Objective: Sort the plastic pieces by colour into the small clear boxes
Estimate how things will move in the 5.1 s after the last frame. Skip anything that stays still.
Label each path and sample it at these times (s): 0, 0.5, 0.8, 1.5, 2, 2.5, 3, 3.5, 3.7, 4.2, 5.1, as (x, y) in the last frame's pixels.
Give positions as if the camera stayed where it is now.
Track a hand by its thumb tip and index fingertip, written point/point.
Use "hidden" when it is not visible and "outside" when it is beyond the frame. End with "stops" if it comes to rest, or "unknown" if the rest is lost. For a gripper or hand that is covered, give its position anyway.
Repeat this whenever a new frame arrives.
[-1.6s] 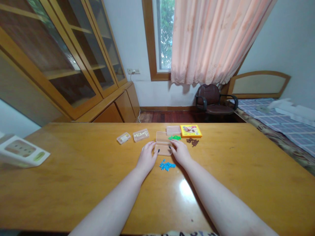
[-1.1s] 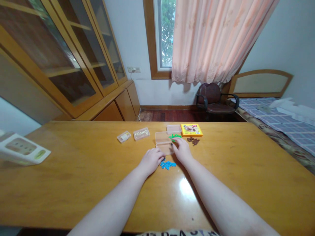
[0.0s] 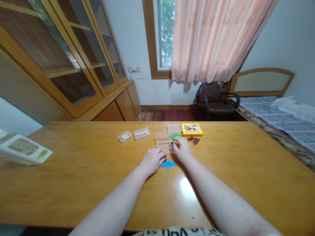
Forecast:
small blue plastic piece: (164, 159) hidden hidden hidden hidden (158, 145) stops
small blue plastic piece: hidden hidden (165, 159) (165, 160) hidden hidden hidden hidden hidden (172, 145) (172, 145)
left hand: (165, 158)/(165, 158) (162, 152)/(162, 152) (162, 157)/(163, 157) (162, 158)/(161, 159) (160, 150)/(161, 149) (164, 160)/(164, 161) (162, 158)/(163, 159) (162, 159)/(162, 160) (162, 157)/(162, 158) (160, 158)/(161, 158) (161, 155)/(161, 155)
right hand: (174, 143)/(172, 140) (173, 144)/(170, 142) (167, 158)/(167, 160) (167, 158)/(167, 160) (171, 148)/(168, 146) (171, 146)/(168, 146) (171, 147)/(168, 146) (171, 147)/(168, 147) (171, 147)/(168, 147) (169, 153)/(166, 153) (167, 160)/(165, 161)

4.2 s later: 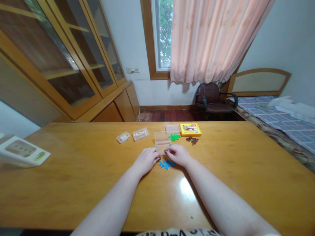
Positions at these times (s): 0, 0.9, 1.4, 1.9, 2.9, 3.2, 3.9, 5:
right hand: (168, 153)/(165, 153) (166, 161)/(164, 161) (166, 160)/(164, 160) (166, 161)/(163, 161) (165, 161)/(164, 161) (166, 161)/(165, 161) (169, 150)/(168, 150) (168, 160)/(167, 159)

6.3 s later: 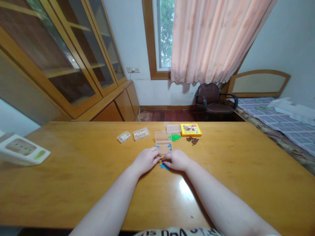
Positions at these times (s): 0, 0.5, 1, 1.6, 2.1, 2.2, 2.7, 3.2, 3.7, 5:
left hand: (160, 158)/(160, 158) (159, 163)/(159, 164) (158, 154)/(160, 154) (162, 160)/(161, 162) (162, 162)/(162, 162) (163, 162)/(162, 162) (161, 160)/(161, 161) (158, 152)/(159, 152) (161, 164)/(160, 165) (164, 165)/(166, 165)
right hand: (165, 162)/(163, 162) (165, 162)/(164, 162) (165, 159)/(165, 160) (166, 159)/(166, 160) (166, 160)/(166, 161) (166, 161)/(167, 161) (168, 151)/(165, 150) (168, 166)/(166, 164) (168, 164)/(166, 163) (168, 157)/(169, 158)

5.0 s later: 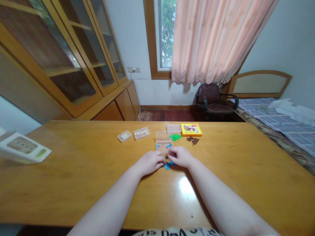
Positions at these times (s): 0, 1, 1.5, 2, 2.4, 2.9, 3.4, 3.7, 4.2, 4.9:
left hand: (164, 164)/(166, 165) (159, 160)/(160, 161) (159, 151)/(162, 147) (163, 168)/(163, 167) (160, 155)/(161, 155) (157, 155)/(156, 156) (157, 159)/(157, 158) (156, 156)/(155, 157) (154, 160)/(154, 161) (163, 159)/(165, 159)

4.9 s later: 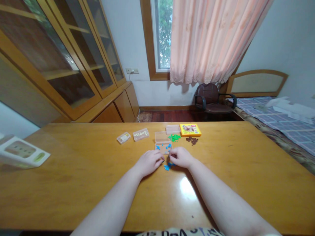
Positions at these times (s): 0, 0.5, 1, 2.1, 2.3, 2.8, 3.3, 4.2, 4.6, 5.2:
small blue plastic piece: hidden hidden hidden hidden hidden hidden (171, 171) (171, 170) (160, 149) hidden
left hand: (163, 160)/(164, 160) (176, 185)/(176, 164) (166, 167)/(168, 161) (161, 161)/(161, 162) (161, 160)/(160, 163) (159, 153)/(160, 152) (162, 160)/(164, 159) (171, 170)/(170, 171) (159, 152)/(162, 148) (159, 160)/(159, 160)
right hand: (170, 157)/(172, 160) (175, 145)/(180, 153) (170, 149)/(175, 156) (168, 159)/(167, 159) (167, 159)/(168, 159) (168, 159)/(167, 159) (169, 153)/(167, 153) (172, 146)/(170, 146) (172, 147)/(170, 147) (167, 159)/(161, 157)

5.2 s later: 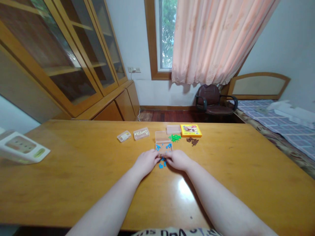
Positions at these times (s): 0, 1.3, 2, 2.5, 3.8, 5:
right hand: (167, 159)/(161, 157) (165, 160)/(164, 160) (165, 160)/(165, 160) (165, 160)/(166, 159) stops

